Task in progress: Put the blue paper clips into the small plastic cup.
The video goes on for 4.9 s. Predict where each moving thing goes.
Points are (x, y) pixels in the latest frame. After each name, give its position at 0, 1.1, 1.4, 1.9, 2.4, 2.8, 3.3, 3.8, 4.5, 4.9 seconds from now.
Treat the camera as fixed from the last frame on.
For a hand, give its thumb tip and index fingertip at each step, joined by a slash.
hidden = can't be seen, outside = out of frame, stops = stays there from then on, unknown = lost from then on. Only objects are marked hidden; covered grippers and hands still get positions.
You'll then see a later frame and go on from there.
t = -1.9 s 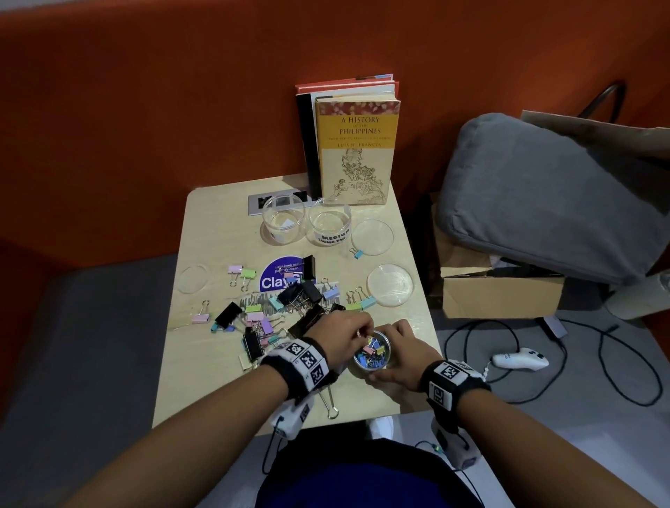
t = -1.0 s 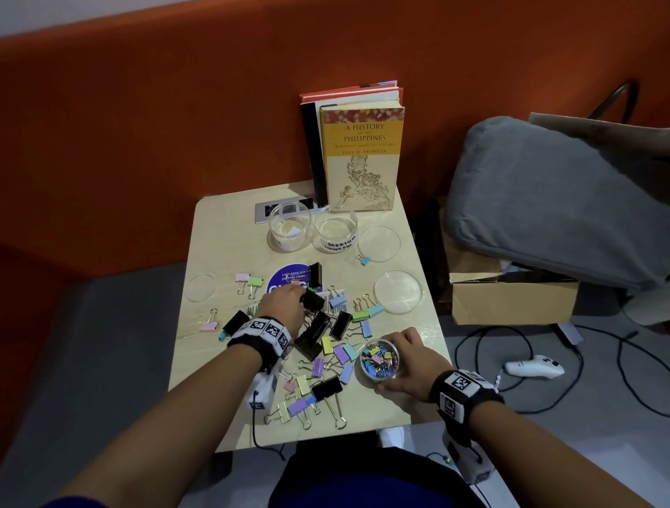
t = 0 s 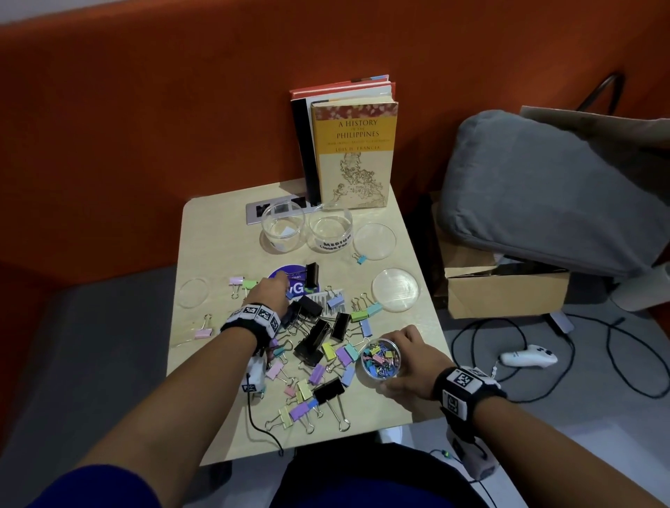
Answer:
small clear plastic cup of colored clips: (380, 359) (380, 360) (379, 359) (380, 359) (380, 358) (380, 360) (383, 360) (380, 358) (223, 353) (211, 369)
left hand: (279, 296)/(281, 286) (374, 335)/(379, 328) (364, 324)/(368, 312) (263, 290)/(266, 280) (265, 300)/(263, 290) (329, 298)/(331, 296) (386, 350)/(381, 343) (383, 378)/(377, 331) (238, 367)/(215, 338) (220, 386)/(202, 358)
right hand: (380, 391)/(380, 340) (381, 388)/(382, 341) (380, 390)/(381, 342) (381, 388)/(381, 340) (380, 388)/(381, 340) (381, 390)/(382, 339) (380, 388)/(383, 341) (390, 391)/(383, 339) (359, 275)/(351, 264) (361, 273)/(353, 269)

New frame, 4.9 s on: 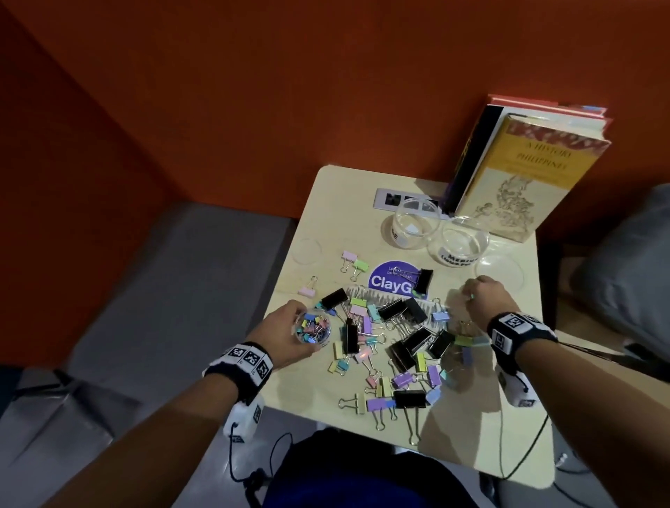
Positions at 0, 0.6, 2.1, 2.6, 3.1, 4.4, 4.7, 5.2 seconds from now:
small clear plastic cup of colored clips: (312, 329) (312, 323) (302, 318) (302, 318) (303, 317) (310, 320) stops
left hand: (316, 348)/(305, 315) (314, 343)/(309, 310) (305, 338)/(302, 306) (305, 338)/(304, 305) (304, 338)/(304, 304) (313, 341)/(310, 310) stops
right hand: (477, 300)/(467, 292) (460, 294)/(465, 286) (328, 319)/(329, 311) (330, 321)/(329, 314) (327, 319)/(324, 316) (368, 367)/(362, 362) (370, 363)/(356, 349) (347, 354)/(348, 350)

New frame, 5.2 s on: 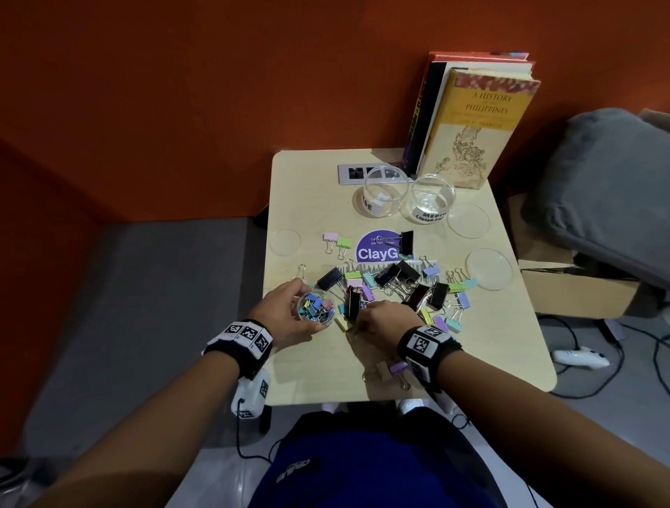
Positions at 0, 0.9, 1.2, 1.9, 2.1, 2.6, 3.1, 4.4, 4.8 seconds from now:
right hand: (358, 329)/(356, 325) (385, 321)/(382, 311) (378, 321)/(373, 306) (384, 299)/(380, 290) (377, 304)/(372, 296) (362, 317)/(356, 308) (343, 307)/(340, 298) (370, 334)/(361, 329) (369, 329)/(367, 327)

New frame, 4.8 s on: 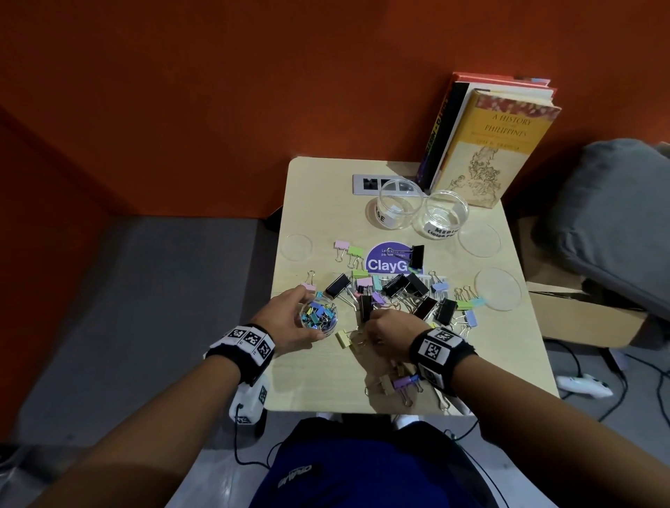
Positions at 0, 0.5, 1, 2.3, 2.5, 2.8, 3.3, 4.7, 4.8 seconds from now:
small clear plastic cup of colored clips: (317, 316) (316, 317) (322, 318) (311, 319) (305, 319) (299, 321) (304, 319) (337, 315) (335, 315)
left hand: (324, 337)/(314, 306) (323, 337)/(314, 307) (329, 338)/(322, 299) (317, 338)/(310, 304) (311, 338)/(302, 305) (305, 341)/(295, 309) (312, 337)/(301, 306) (342, 337)/(338, 302) (341, 336)/(337, 301)
right hand: (375, 341)/(373, 339) (377, 341)/(371, 333) (372, 331)/(371, 326) (373, 304)/(373, 299) (342, 302)/(336, 297) (333, 307)/(323, 300) (341, 308)/(330, 302) (382, 319)/(384, 321) (380, 319)/(387, 321)

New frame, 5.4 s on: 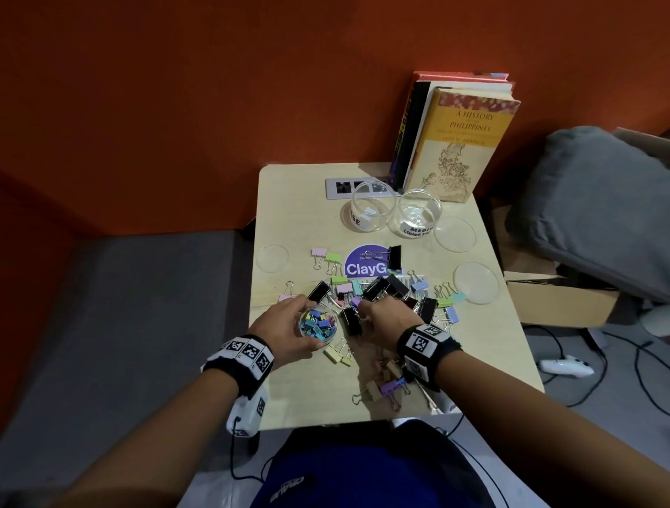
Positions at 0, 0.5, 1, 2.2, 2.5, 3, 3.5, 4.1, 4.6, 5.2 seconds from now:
right hand: (365, 323)/(363, 312) (373, 325)/(364, 322) (373, 320)/(368, 316) (332, 321)/(334, 312) (351, 309)/(352, 314) (362, 340)/(345, 338) (360, 339)/(355, 336) (337, 307)/(333, 303) (363, 312)/(361, 312) (357, 314)/(352, 308)

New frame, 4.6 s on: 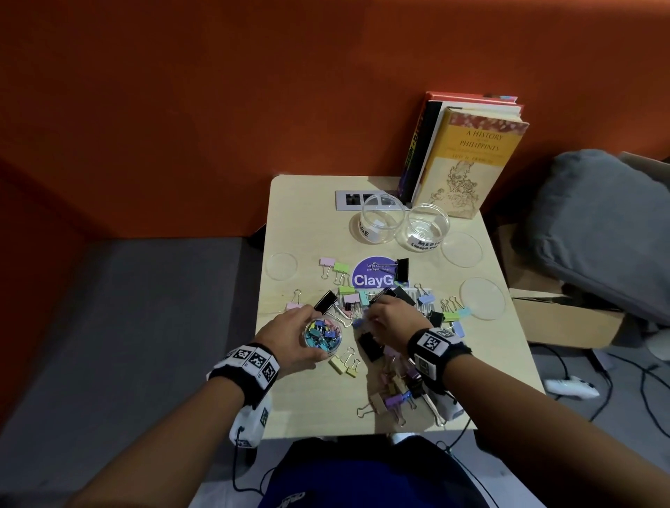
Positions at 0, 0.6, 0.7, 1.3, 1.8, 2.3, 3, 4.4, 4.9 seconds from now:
right hand: (370, 323)/(368, 323) (364, 325)/(359, 318) (365, 325)/(358, 319) (333, 320)/(331, 316) (353, 304)/(347, 306) (362, 323)/(352, 315) (349, 316)/(343, 303) (355, 313)/(353, 308) (352, 313)/(349, 309)

